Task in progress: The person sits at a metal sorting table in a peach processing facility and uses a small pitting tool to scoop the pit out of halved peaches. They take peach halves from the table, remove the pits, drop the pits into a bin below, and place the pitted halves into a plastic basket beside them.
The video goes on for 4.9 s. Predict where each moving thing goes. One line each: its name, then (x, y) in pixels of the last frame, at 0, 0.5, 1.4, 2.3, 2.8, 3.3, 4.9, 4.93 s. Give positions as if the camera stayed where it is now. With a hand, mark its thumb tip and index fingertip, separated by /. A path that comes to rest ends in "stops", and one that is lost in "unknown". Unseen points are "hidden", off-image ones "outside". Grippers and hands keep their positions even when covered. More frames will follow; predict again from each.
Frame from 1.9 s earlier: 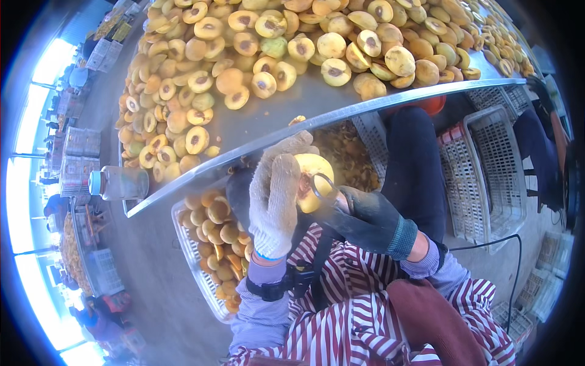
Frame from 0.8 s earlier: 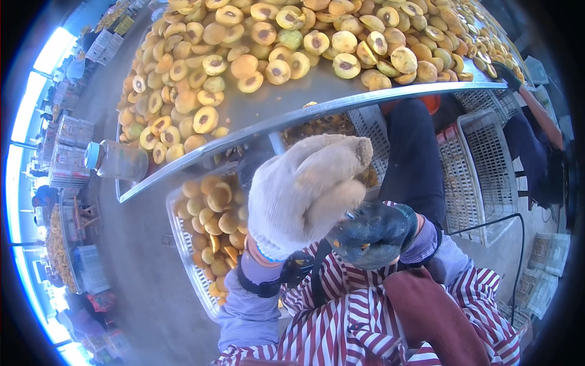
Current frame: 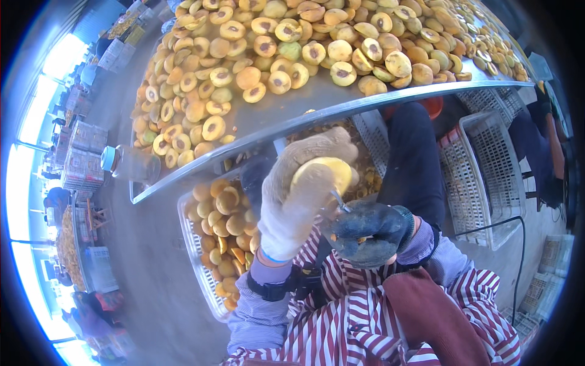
metal loop pitting tool: (340, 201) (364, 173) (338, 173) (341, 172) (359, 161) (354, 155) (348, 164) (347, 166)
yellow peach half: (323, 177) (375, 150) (344, 146) hidden hidden hidden hidden hidden
yellow peach half: (279, 82) (279, 82) (279, 82) (279, 82) (292, 87) (306, 93) (354, 133) (354, 139)
left hand: (319, 168)/(331, 141) (360, 134)/(371, 124) (332, 131)/(339, 128) (219, 168)/(206, 163) (296, 78)/(279, 66) (315, 96)/(300, 85) (349, 103)/(352, 119) (348, 109)/(354, 125)
right hand: (339, 217)/(355, 252) (362, 193)/(374, 222) (335, 193)/(330, 199) (340, 189)/(340, 194) (355, 178)/(354, 183) (357, 181)/(349, 173) (348, 185)/(350, 178) (347, 187)/(349, 179)

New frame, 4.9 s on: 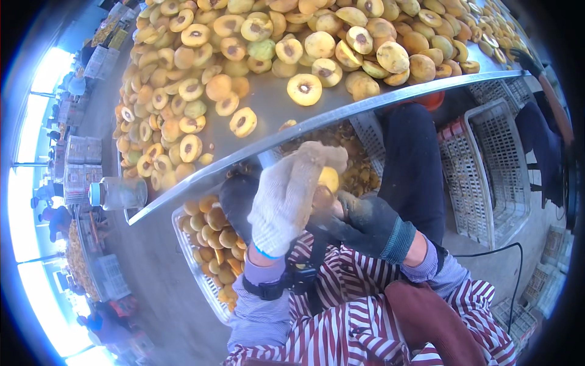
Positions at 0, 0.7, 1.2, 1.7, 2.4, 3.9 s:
metal loop pitting tool: (326, 197) (356, 196) (345, 206) (332, 217) (318, 181) (320, 195)
yellow peach half: (243, 122) (243, 122) (243, 122) (243, 122) (267, 138) (301, 197)
left hand: (314, 153)/(330, 152) (344, 167)/(345, 153) (342, 213)/(345, 185) (207, 188)/(205, 178) (249, 124)/(266, 112) (272, 194)/(282, 160)
right hand: (326, 223)/(329, 210) (345, 217)/(357, 235) (379, 256)/(351, 250) (342, 250)/(341, 258) (315, 208)/(312, 210) (318, 224)/(318, 215)

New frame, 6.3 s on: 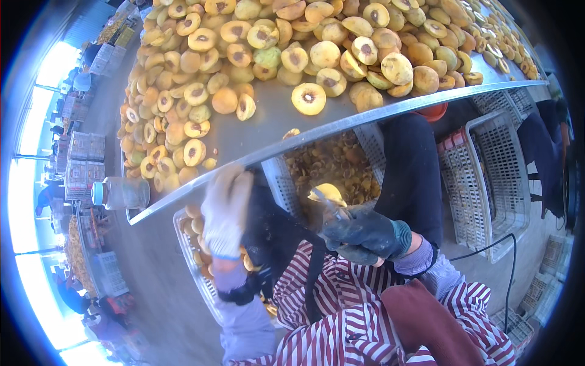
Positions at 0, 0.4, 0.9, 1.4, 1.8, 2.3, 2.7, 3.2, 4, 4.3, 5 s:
metal loop pitting tool: (327, 201) (340, 193) (331, 190) (328, 196) (327, 202) (345, 222) (341, 222) (341, 223) (337, 216) (339, 216) (395, 148)
yellow peach half: (309, 98) (319, 108) (294, 163) (305, 174) (320, 197) (342, 197) (343, 202) (325, 199) (345, 206) (284, 192) hidden
left hand: (245, 182)/(240, 172) (323, 113)/(299, 98) (295, 161)/(290, 138) (292, 162)/(300, 150) (281, 191)/(301, 160) (338, 190)/(340, 165) (341, 174)/(344, 173) (328, 195)/(318, 162) (320, 194)/(342, 156) (251, 177)/(269, 159) (322, 86)/(319, 59)
right hand: (333, 226)/(333, 245) (340, 218)/(331, 212) (332, 210)/(337, 206) (330, 224)/(336, 213) (328, 228)/(328, 225) (331, 236)/(331, 250) (343, 242)/(346, 269) (339, 236)/(340, 264) (354, 234)/(361, 269) (345, 226)/(345, 256) (394, 164)/(388, 182)

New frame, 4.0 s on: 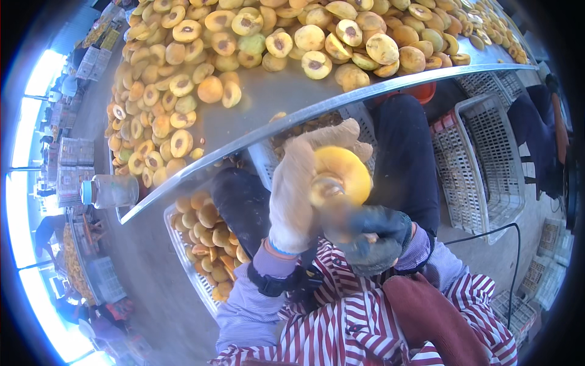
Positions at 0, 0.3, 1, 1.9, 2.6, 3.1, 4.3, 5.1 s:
metal loop pitting tool: (331, 192) (333, 194) (388, 128) (389, 116) (370, 134) (371, 137) (335, 193) (365, 158)
yellow peach half: (339, 178) (274, 171) hidden hidden hidden hidden hidden hidden
yellow peach half: (315, 64) (315, 64) (315, 64) hidden (349, 169) (340, 178) (323, 186) (323, 191)
left hand: (313, 163)/(334, 129) (241, 157)/(259, 140) (312, 66)/(309, 41) (294, 99)/(291, 83) (363, 189)/(371, 149) (359, 191)/(350, 158) (281, 174)/(312, 145) (326, 180)/(323, 157)
right hand: (350, 211)/(359, 248) (340, 204)/(341, 236) (387, 143)/(381, 162) (389, 138)/(389, 156) (362, 146)/(345, 165) (360, 165)/(345, 150) (335, 223)/(337, 202) (356, 191)/(349, 191)

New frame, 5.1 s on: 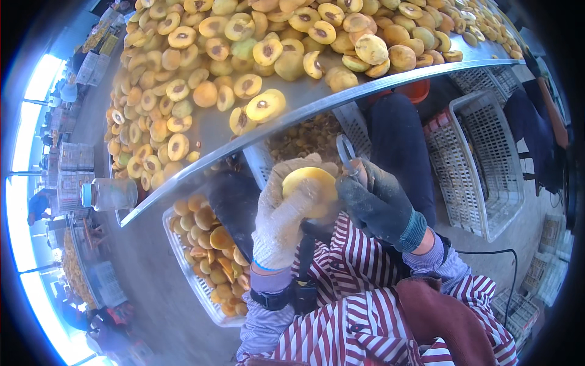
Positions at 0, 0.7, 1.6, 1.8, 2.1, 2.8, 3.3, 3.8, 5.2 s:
metal loop pitting tool: (347, 155) (315, 189) (336, 218) (316, 231) (307, 201) (321, 161) (311, 180) (316, 180) (339, 190)
yellow peach half: (309, 190) (307, 182) (333, 179) (295, 177) hidden hidden hidden hidden hidden
yellow peach half: (264, 105) (264, 105) (264, 105) (264, 105) (264, 105) (282, 128) (298, 173) (303, 176) (340, 173)
left hand: (308, 178)/(307, 156) (278, 174)/(290, 150) (333, 182)/(333, 160) (256, 148)/(298, 146) (194, 181)/(182, 174) (265, 109)/(275, 99) (266, 150)/(295, 130) (281, 131)/(312, 132) (329, 154)/(330, 146)
right hand: (338, 188)/(332, 189) (314, 220)/(309, 210) (355, 232)/(334, 261) (347, 250)/(326, 264) (323, 233)/(315, 242) (318, 185)/(314, 184) (310, 205)/(317, 197) (312, 208)/(315, 212) (337, 219)/(330, 223)

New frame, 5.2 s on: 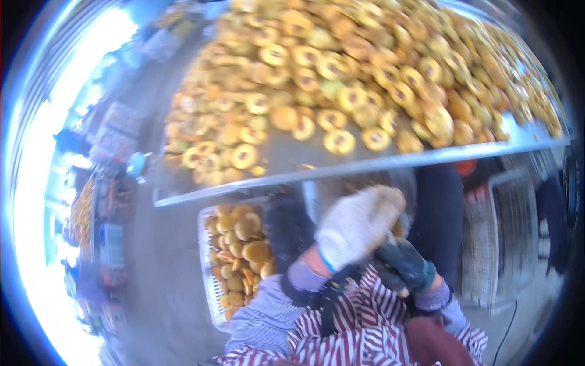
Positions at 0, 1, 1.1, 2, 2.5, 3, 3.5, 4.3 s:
metal loop pitting tool: (390, 238) hidden hidden hidden (376, 256) (377, 254) (385, 247) (387, 234)
yellow peach half: (399, 225) hidden hidden (353, 235) (370, 249) (383, 238) (393, 226) (337, 214)
left hand: (394, 208)/(394, 201) (392, 216)/(389, 187) (393, 218)/(390, 187) (361, 223)/(367, 211) (371, 229)/(383, 216) (373, 222)/(387, 205) (381, 216)/(393, 195) (305, 192)/(331, 182)
right hand: (382, 261)/(376, 263) (399, 227)/(381, 248) (399, 227)/(381, 246) (406, 223)/(385, 222) (380, 253)/(386, 277) (377, 262)/(377, 286) (384, 256)/(392, 282) (382, 261)/(382, 283)

